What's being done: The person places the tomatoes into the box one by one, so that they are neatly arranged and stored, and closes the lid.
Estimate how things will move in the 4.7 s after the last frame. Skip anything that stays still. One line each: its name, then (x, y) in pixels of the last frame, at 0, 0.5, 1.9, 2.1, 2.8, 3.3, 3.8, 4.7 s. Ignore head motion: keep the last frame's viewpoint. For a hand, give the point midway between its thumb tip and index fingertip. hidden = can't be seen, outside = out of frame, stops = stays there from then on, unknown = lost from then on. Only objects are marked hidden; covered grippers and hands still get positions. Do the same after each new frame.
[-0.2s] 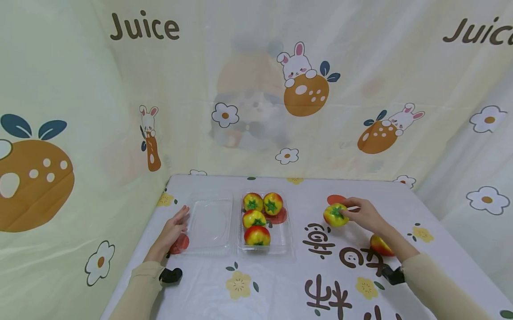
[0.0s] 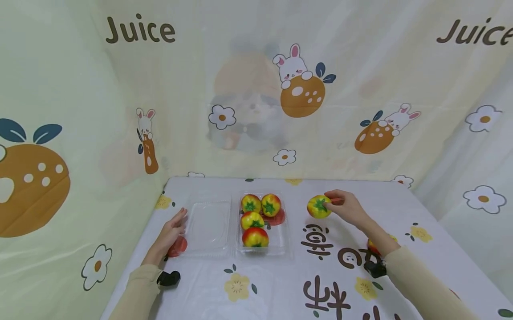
red and yellow tomato: (319, 206) (290, 205) (275, 221) stops
right hand: (330, 198) (300, 197) (282, 213) (284, 210) (352, 213) (388, 235) (390, 232) (380, 230)

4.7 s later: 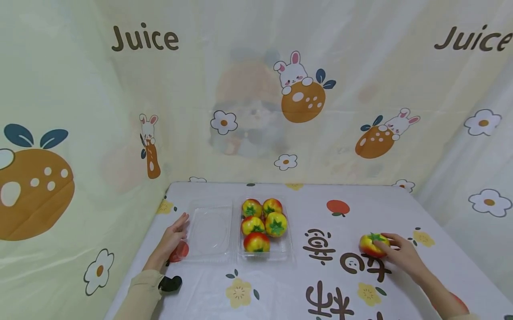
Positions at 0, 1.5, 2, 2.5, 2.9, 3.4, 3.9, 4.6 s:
red and yellow tomato: (374, 245) (288, 228) (282, 234) (279, 237) stops
right hand: (382, 234) (296, 222) (289, 227) (286, 229) (285, 232) (284, 234) (286, 232) (294, 225)

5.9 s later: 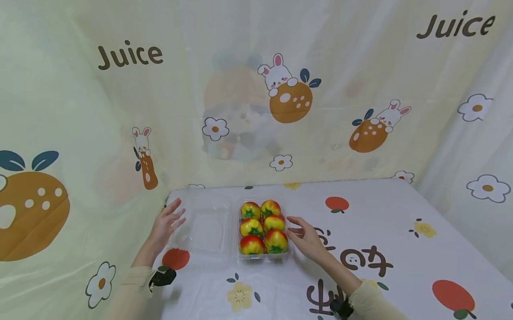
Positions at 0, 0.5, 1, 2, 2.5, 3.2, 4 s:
clear plastic box with hinged lid: (234, 229) (234, 228) (237, 226) (244, 223) (250, 222) (256, 222) (259, 222)
left hand: (191, 203) (193, 196) (199, 189) (218, 178) (229, 177) (247, 177) (252, 181)

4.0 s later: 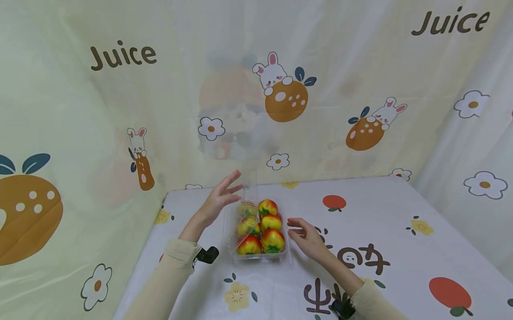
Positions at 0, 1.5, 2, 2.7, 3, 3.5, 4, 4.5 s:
left hand: (248, 181) (255, 188) (254, 189) (258, 192) (259, 192) (258, 193) (260, 195) (262, 198)

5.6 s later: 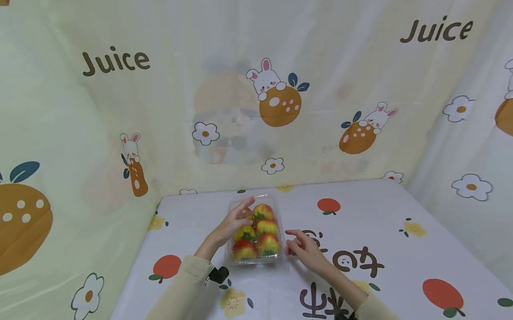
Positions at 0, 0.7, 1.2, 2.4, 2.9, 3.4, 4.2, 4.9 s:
right hand: (293, 234) (291, 242) (290, 242) (291, 240) (292, 222) (289, 209) (283, 194) unknown

